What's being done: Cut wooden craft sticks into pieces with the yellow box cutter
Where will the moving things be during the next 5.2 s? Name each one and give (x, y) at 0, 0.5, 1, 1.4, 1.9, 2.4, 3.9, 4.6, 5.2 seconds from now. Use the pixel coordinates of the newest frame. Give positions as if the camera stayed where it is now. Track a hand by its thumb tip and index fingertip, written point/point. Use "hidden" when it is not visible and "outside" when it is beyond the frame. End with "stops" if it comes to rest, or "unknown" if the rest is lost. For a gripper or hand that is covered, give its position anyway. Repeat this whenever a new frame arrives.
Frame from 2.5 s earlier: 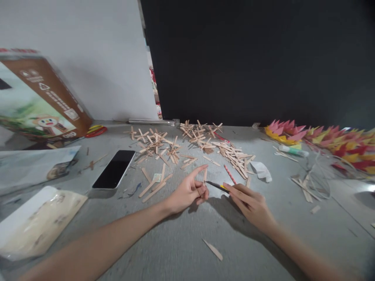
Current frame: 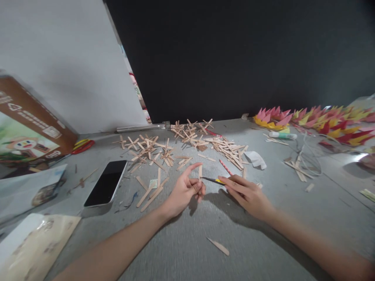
yellow box cutter: (219, 181) (223, 184) (226, 185) (226, 184) (221, 182) (220, 182) (218, 186) stops
left hand: (207, 181)/(202, 165) (203, 176)/(198, 167) (197, 172)/(193, 178) (198, 173)/(193, 181) (199, 172)/(203, 180) (204, 176)/(204, 187) (207, 181)/(206, 192) (205, 183)/(206, 196) (200, 184)/(205, 194)

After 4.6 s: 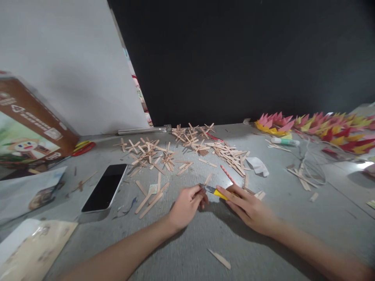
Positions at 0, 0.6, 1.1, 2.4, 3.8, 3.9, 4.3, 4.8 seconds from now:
yellow box cutter: (220, 194) (219, 194) (219, 195) (217, 194) (218, 192) (218, 192) (219, 191) (231, 175)
left hand: (206, 190)/(207, 203) (201, 191)/(206, 202) (200, 192)/(205, 201) (200, 192)/(204, 203) (202, 193)/(200, 208) (203, 192)/(200, 208) (203, 191)/(200, 207) (204, 188)/(206, 198)
right hand: (230, 203)/(217, 188) (230, 204)/(217, 189) (229, 204)/(216, 188) (228, 203)/(214, 188) (231, 201)/(217, 188) (231, 200)/(217, 187) (231, 199)/(218, 186) (238, 184)/(230, 169)

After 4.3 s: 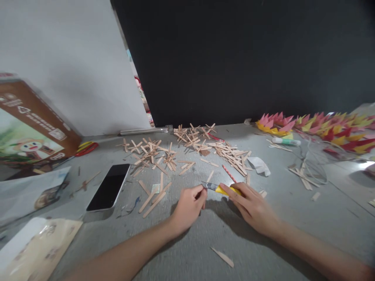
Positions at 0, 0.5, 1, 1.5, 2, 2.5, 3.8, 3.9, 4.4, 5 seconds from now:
yellow box cutter: (221, 190) (233, 174) (232, 177) (230, 177) (230, 178) (230, 178) (231, 179) (234, 180) (228, 188) (227, 190)
left hand: (205, 190)/(202, 206) (207, 187)/(209, 197) (207, 186)/(209, 186) (203, 183)/(204, 186) (201, 182)/(200, 190) (201, 182)/(201, 189) (204, 184)/(204, 188) (204, 184)/(204, 186) (205, 183)/(205, 192) (205, 182)/(205, 189)
right hand: (234, 198)/(220, 185) (240, 183)/(232, 168) (239, 186)/(230, 171) (239, 186)/(229, 171) (238, 186)/(228, 171) (238, 186)/(227, 172) (237, 187)/(229, 172) (236, 187)/(230, 170) (237, 198)/(226, 184) (238, 200)/(226, 187)

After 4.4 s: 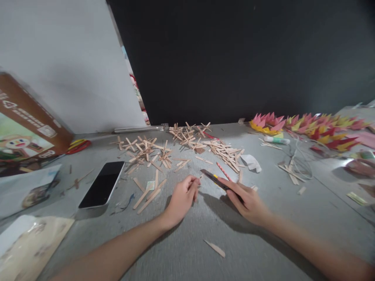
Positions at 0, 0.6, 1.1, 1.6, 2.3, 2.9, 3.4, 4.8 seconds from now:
yellow box cutter: (221, 183) (220, 185) (219, 186) (217, 189) (214, 193) stops
right hand: (229, 193)/(219, 180) (230, 195)/(219, 183) (229, 196)/(217, 183) (225, 200)/(214, 187) (224, 207)/(212, 190) (223, 208)/(211, 191) stops

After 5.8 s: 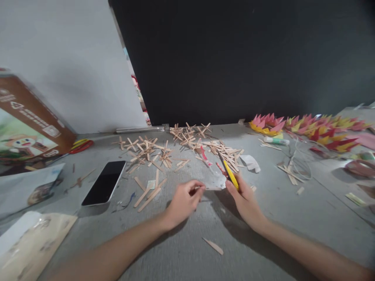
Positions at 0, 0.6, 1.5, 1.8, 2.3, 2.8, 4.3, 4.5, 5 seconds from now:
yellow box cutter: (230, 175) (227, 181) (218, 194) (219, 194) (220, 192) (221, 194) (230, 177) (227, 181) (228, 186)
wooden craft stick: (210, 189) (199, 189) (205, 189) (205, 188) (206, 186) (208, 189) (200, 177) (201, 178) (204, 180)
clear plastic wrapper with red-pink edge: (204, 155) (190, 166) stops
left hand: (206, 187)/(206, 191) (199, 177)/(199, 186) (213, 196)/(206, 174) (212, 197)/(205, 175) (212, 194)/(206, 201) (212, 193)/(206, 205) (205, 181)/(206, 192) (206, 183)/(205, 180) (208, 188)/(203, 173)
right hand: (226, 182)/(223, 179) (226, 187)/(227, 196) (223, 197)/(211, 188) (224, 196)/(213, 188) (224, 195)/(214, 187) (225, 196)/(213, 187) (232, 182)/(224, 173) (230, 184)/(222, 176) (230, 191)/(221, 183)

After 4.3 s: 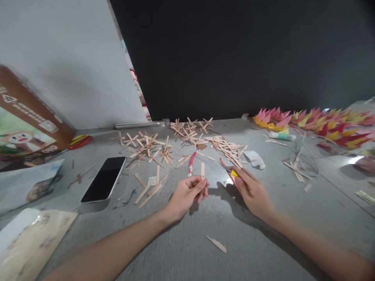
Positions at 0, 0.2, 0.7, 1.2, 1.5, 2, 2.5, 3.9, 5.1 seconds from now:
yellow box cutter: (234, 173) (231, 178) (232, 183) (230, 182) (223, 190) (222, 191) (222, 190) (219, 189) (219, 190)
wooden craft stick: (203, 174) (203, 175) (206, 177) (207, 182) (207, 185) stops
left hand: (208, 179)/(208, 189) (209, 180)/(207, 177) (211, 185)/(205, 170) (207, 190)/(209, 171) (208, 194)/(212, 180) (211, 198)/(210, 184) stops
right hand: (236, 179)/(227, 169) (234, 182)/(225, 173) (234, 188)/(224, 180) (230, 188)/(225, 183) (227, 196)/(221, 189) (226, 195)/(227, 194) (224, 195)/(226, 192) (221, 192)/(225, 193) (221, 193)/(224, 192)

